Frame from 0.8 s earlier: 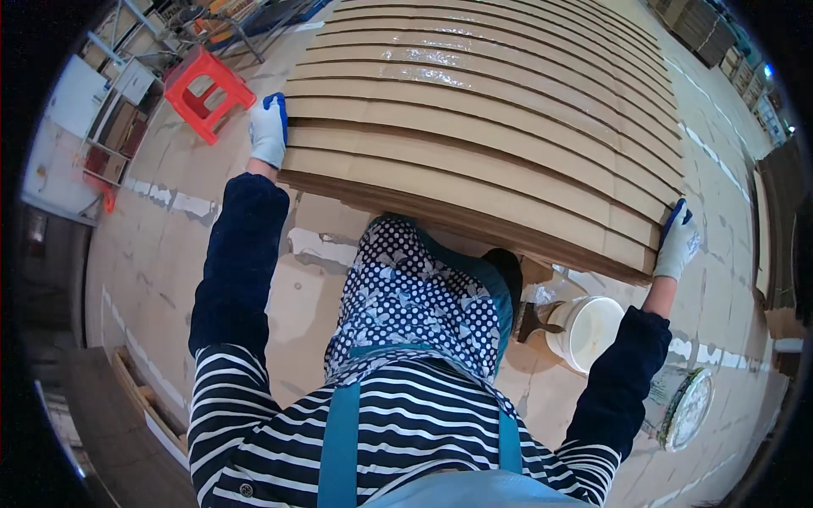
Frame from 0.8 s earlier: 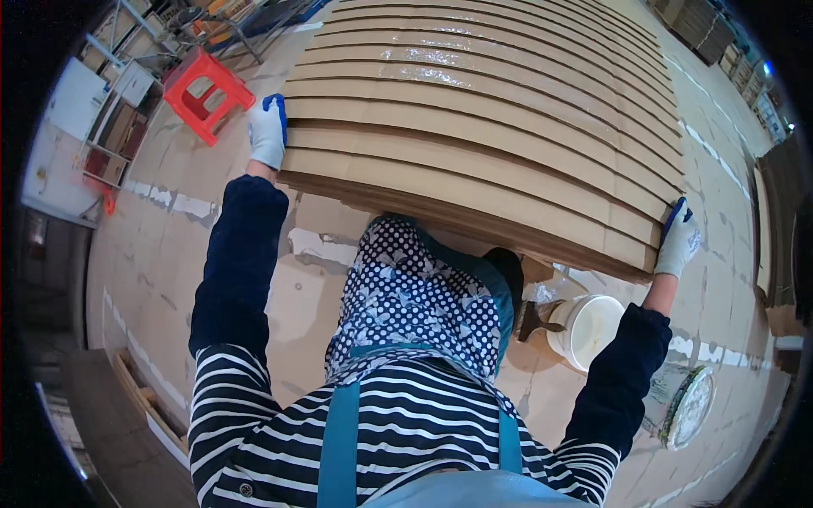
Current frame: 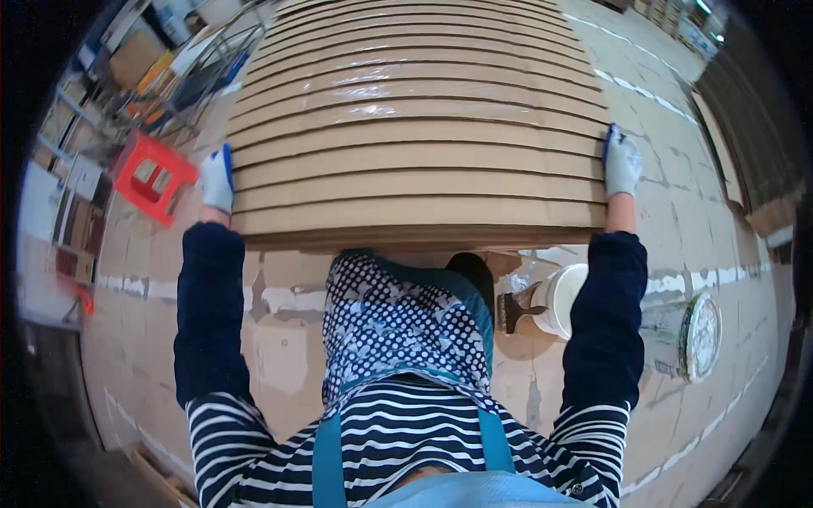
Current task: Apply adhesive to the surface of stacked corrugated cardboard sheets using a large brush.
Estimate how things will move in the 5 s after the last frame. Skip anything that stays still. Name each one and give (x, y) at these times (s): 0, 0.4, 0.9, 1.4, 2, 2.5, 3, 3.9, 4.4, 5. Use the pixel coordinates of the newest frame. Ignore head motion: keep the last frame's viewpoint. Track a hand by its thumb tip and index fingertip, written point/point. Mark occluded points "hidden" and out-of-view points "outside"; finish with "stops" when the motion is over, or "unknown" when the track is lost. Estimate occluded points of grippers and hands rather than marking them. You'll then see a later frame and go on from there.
fanned stack of brown cardboard sheets: (417, 117) (425, 115) (423, 116) (416, 113) (419, 106) (444, 98) (440, 97) (458, 107) (452, 93) (444, 133)
left hand: (222, 148)/(225, 154) (229, 148)/(228, 158) (227, 128)/(229, 129) (232, 129)/(232, 139) (224, 130)/(222, 128) (217, 118)/(224, 120) (220, 119)/(219, 126) (216, 193)/(214, 198) (173, 185)/(188, 185) (201, 188)/(201, 184)
right hand: (612, 127)/(617, 140) (612, 130)/(617, 143) (604, 115)/(611, 127) (609, 117)/(616, 132) (602, 116)/(612, 122) (605, 111)/(602, 123) (605, 110)/(602, 124) (617, 192)/(621, 208) (666, 177)/(645, 188) (635, 179)/(635, 191)

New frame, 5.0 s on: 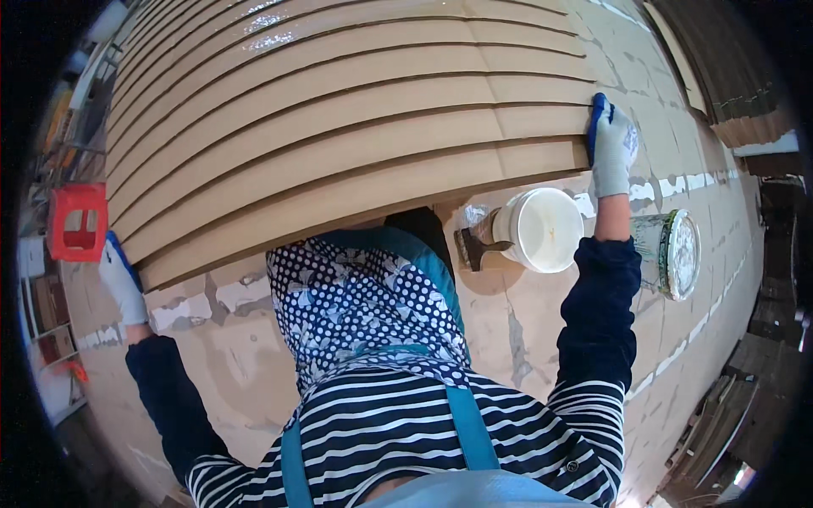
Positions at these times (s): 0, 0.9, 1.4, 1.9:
fanned stack of brown cardboard sheets: (337, 83) (302, 91) (336, 96) (307, 104)
left hand: (110, 241)/(111, 233) (90, 264)/(94, 252) (106, 244)/(110, 236) (111, 235)/(121, 235)
right hand: (605, 101)/(603, 112) (617, 108)/(616, 138) (606, 101)/(602, 105) (598, 90)/(599, 101)

